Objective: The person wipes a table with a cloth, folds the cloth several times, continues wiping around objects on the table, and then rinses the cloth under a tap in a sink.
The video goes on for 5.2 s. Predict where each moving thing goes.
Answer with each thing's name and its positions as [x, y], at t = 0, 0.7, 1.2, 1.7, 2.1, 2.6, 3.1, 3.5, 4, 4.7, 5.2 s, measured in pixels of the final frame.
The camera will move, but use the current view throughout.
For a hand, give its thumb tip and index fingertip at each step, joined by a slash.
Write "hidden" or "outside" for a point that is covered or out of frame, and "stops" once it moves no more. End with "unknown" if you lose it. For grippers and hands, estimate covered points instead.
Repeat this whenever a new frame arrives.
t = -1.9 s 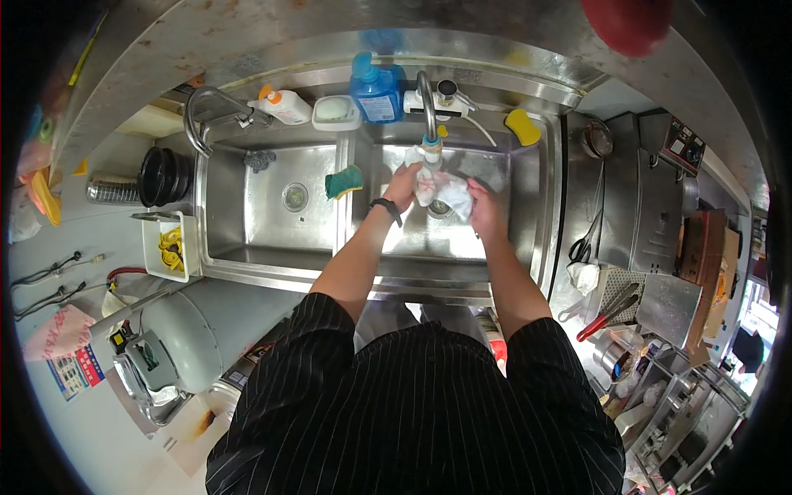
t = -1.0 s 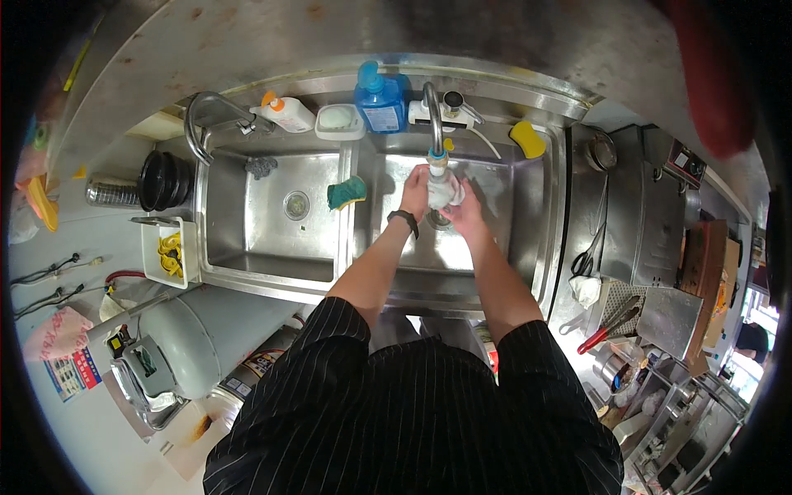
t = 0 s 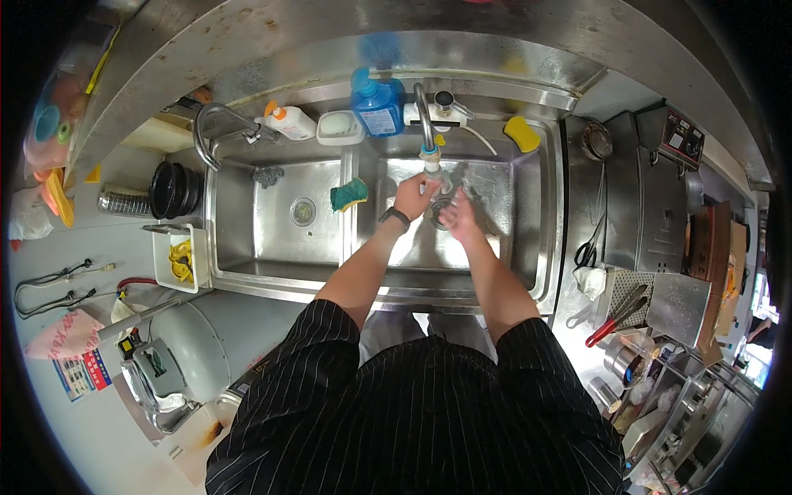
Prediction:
white cloth with red print: [439, 188] [430, 201] [433, 191] [432, 176] [420, 192] [428, 192] [422, 176] [420, 188] [427, 184] [426, 195] [430, 195]
left hand: [432, 183]/[425, 183] [416, 190]/[416, 177] [414, 171]/[418, 168] [424, 183]/[418, 173] [403, 174]/[405, 175] [415, 176]/[418, 159] [425, 181]/[420, 170] [400, 165]/[410, 173] [425, 186]/[429, 181] [432, 191]/[425, 180] [392, 158]/[403, 163]
right hand: [455, 184]/[450, 192] [438, 193]/[435, 178] [448, 177]/[434, 179] [429, 174]/[419, 173] [430, 177]/[428, 182] [452, 179]/[438, 176] [430, 172]/[422, 168] [427, 180]/[425, 175] [431, 181]/[426, 175] [440, 187]/[439, 182] [465, 199]/[465, 193]

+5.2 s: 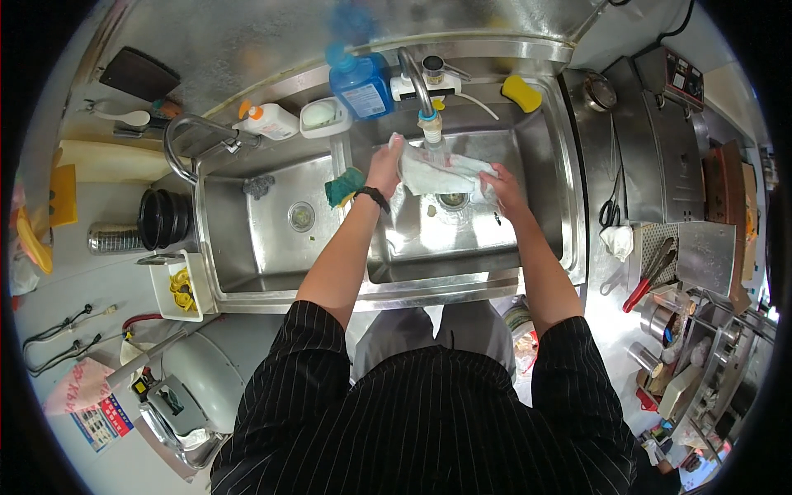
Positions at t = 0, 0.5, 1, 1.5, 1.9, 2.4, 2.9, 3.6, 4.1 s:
white cloth with red print: [442, 173] [449, 165] [419, 170] [457, 193] [455, 178] [445, 164] [443, 165] [445, 162] [436, 166]
left hand: [396, 138]/[409, 143] [409, 140]/[417, 142] [409, 143]/[409, 135] [436, 166]/[431, 152] [418, 152]/[437, 164] [429, 154]/[419, 146] [417, 149]/[420, 144] [412, 146]/[411, 144] [430, 168]/[428, 162]
right hand: [480, 173]/[479, 167] [504, 174]/[509, 167] [432, 170]/[425, 165] [461, 157]/[452, 160] [469, 150]/[453, 149] [463, 148]/[456, 147] [468, 151]/[474, 147] [465, 149]/[468, 141] [453, 155]/[449, 150]

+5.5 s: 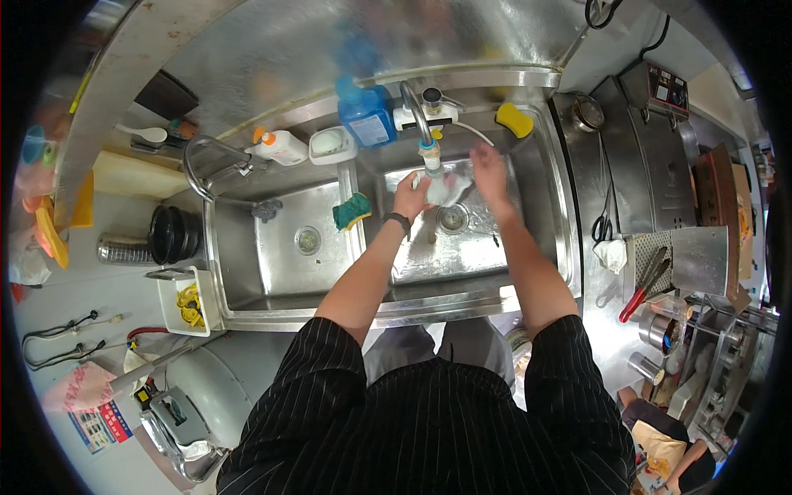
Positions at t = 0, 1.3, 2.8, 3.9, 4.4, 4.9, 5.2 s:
white cloth with red print: [445, 187] [439, 235] [422, 241] [423, 227] [425, 230] [432, 228] [411, 238]
left hand: [429, 180]/[429, 174] [426, 254]/[429, 237] [411, 224]/[424, 212] [416, 214]/[425, 199] [423, 219]/[426, 206] [405, 229]/[410, 213] [416, 251]/[401, 229]
right hand: [472, 154]/[476, 145] [449, 244]/[441, 226] [415, 251]/[426, 251] [421, 241]/[429, 245] [418, 235]/[434, 248] [429, 236]/[439, 217] [431, 244]/[433, 239]

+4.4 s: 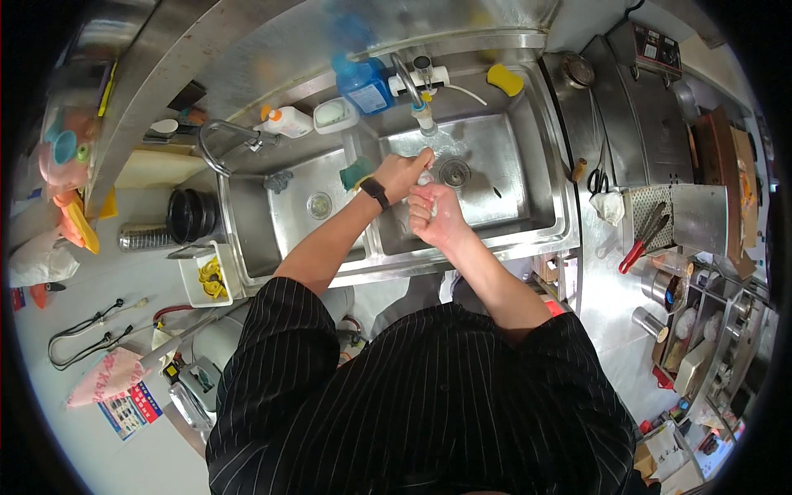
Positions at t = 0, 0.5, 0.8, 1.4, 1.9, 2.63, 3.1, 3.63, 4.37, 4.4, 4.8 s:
white cloth with red print: [426, 183] [433, 183] [415, 193] [450, 189] [473, 232] [493, 390] [500, 450] [533, 451] [615, 435] [620, 434] [662, 410]
left hand: [424, 174]/[426, 162] [409, 185]/[412, 170] [421, 206]/[406, 186] [437, 192]/[439, 189] [433, 203]/[441, 204] [523, 416]/[536, 421] [511, 446]/[531, 444] [559, 436]/[560, 432] [635, 417]/[626, 422] [640, 412]/[630, 418] [674, 398]/[676, 391]
right hand: [418, 188]/[434, 199] [431, 189]/[439, 172] [435, 197]/[437, 194] [472, 181]/[471, 170] [501, 242]/[495, 236] [521, 392]/[529, 373] [518, 447]/[531, 436] [556, 475]/[568, 457] [624, 446]/[623, 444] [627, 444]/[626, 443] [659, 421]/[662, 417]

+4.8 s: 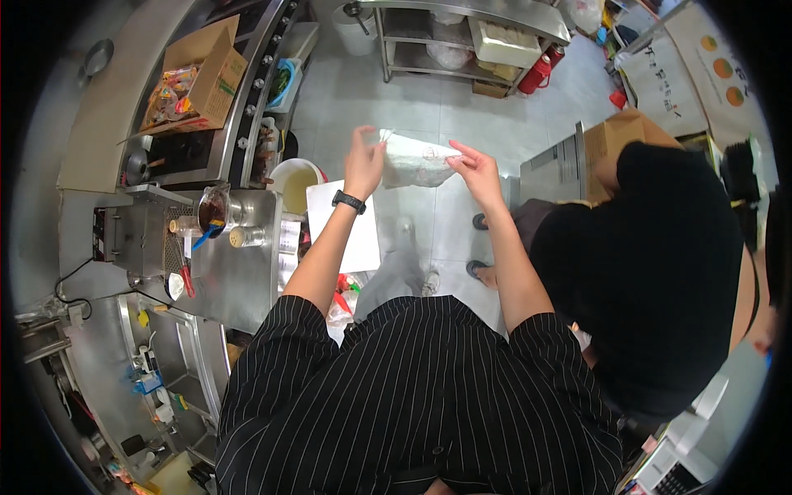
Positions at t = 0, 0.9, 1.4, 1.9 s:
white cloth with red print: [416, 160] outside outside outside
left hand: [384, 142]/[380, 135] outside outside outside
right hand: [449, 158]/[448, 147] outside outside outside

